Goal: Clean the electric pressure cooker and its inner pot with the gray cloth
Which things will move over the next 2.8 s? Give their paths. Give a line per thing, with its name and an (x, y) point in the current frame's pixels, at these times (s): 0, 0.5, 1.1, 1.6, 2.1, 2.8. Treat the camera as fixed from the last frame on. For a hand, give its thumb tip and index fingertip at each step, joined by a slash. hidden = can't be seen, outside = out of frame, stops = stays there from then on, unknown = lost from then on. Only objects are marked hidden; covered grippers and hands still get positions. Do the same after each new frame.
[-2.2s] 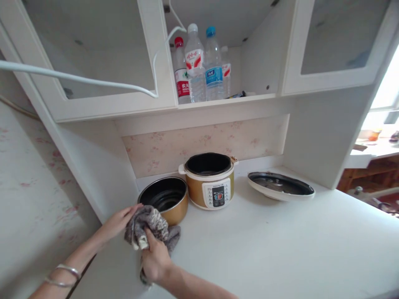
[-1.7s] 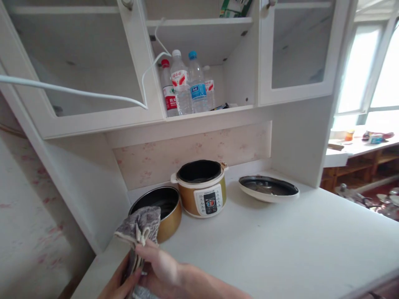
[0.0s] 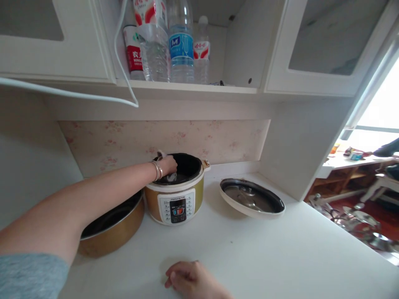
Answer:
gray patterned cloth: (171, 176) (175, 174) (175, 174) (161, 165) (172, 170) (181, 166)
left hand: (178, 176)/(174, 177) (177, 170)/(177, 173) (177, 175)/(186, 174) (157, 159)/(167, 150) (166, 170)/(175, 172) (177, 174)/(182, 153)

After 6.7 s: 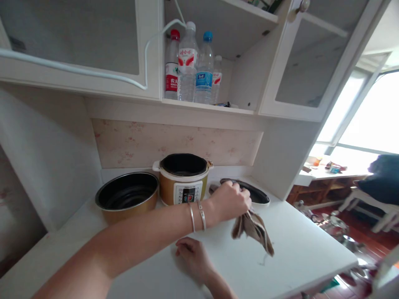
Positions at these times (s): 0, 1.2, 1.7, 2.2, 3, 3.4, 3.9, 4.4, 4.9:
gray patterned cloth: (251, 227) (223, 239) stops
gold inner pot with black lining: (128, 196) (128, 196) (130, 199) (124, 198) (156, 148) (184, 147) (186, 160) (185, 165) (184, 164)
left hand: (245, 201)/(242, 202) (167, 233)/(174, 235) (95, 201)/(96, 197) (98, 212)/(99, 203) (131, 164)/(128, 148) (169, 149)/(170, 146) (177, 160)/(176, 159) (174, 170)/(173, 165) (155, 199)/(156, 194)
right hand: (182, 245)/(176, 246) (169, 216)/(168, 218) unknown

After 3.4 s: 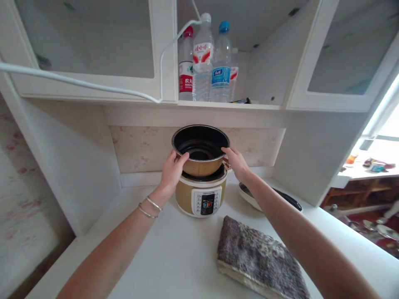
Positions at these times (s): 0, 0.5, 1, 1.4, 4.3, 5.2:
gold inner pot with black lining: (201, 150) (202, 164) (201, 168) (201, 168) (201, 168) hidden
white and brown cooker lid: (274, 198) (274, 198) (274, 198) (274, 198) (261, 185) (199, 165)
left hand: (188, 155)/(188, 150) (195, 165)/(193, 163) (192, 176)/(190, 170) (173, 206)/(174, 201) (175, 222)/(178, 221) (175, 223)/(177, 222)
right hand: (224, 149)/(220, 148) (222, 161)/(218, 162) (224, 164)/(219, 163) (257, 210)/(260, 226) (261, 162)/(267, 170) (190, 146)/(199, 145)

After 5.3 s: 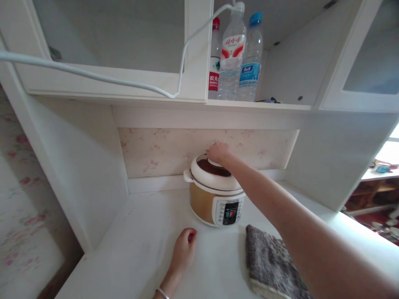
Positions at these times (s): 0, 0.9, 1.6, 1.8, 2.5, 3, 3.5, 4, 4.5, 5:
gray patterned cloth: (272, 264) (272, 264) (272, 264) (272, 264) (287, 269) (291, 241) (257, 152) (217, 155) (223, 158) (216, 164)
left hand: (195, 234)/(197, 234) (194, 189)/(193, 178) (189, 181)/(190, 176) (188, 181)/(191, 176) (188, 183)/(191, 175) (190, 185)/(191, 175) (191, 185)/(190, 175) (192, 185)/(190, 175) (191, 184)/(189, 175) (189, 182)/(192, 174)

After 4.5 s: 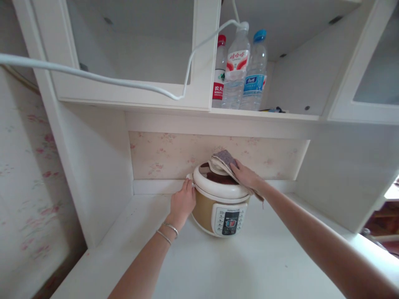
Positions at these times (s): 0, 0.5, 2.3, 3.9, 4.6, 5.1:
gray patterned cloth: (227, 164) (221, 170) (215, 179) (254, 214) (214, 212) (232, 233)
left hand: (194, 189)/(192, 180) (192, 186)/(195, 178) (215, 172)/(214, 167) (260, 235)/(269, 225) (208, 212)/(198, 197) (226, 230)/(212, 219)
right hand: (231, 164)/(233, 160) (205, 176)/(207, 166) (253, 249)/(247, 248) (263, 259)/(253, 257) (258, 258)/(249, 255) (248, 261)/(253, 228)

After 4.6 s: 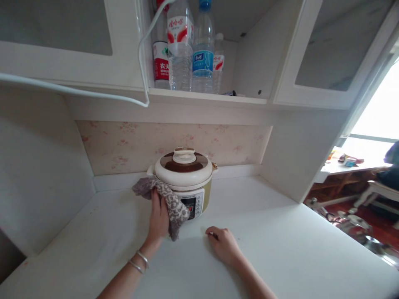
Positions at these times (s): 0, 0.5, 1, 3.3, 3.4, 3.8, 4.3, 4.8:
gray patterned cloth: (165, 202) (178, 219) (217, 233) hidden (269, 253) stops
left hand: (164, 201)/(156, 188) (179, 217)/(171, 208) (164, 213)/(169, 213) (170, 252)/(171, 258) (169, 254)/(170, 261) (168, 264)/(169, 266) stops
right hand: (213, 236)/(206, 235) (196, 242)/(206, 211) (235, 221)/(229, 224) unknown

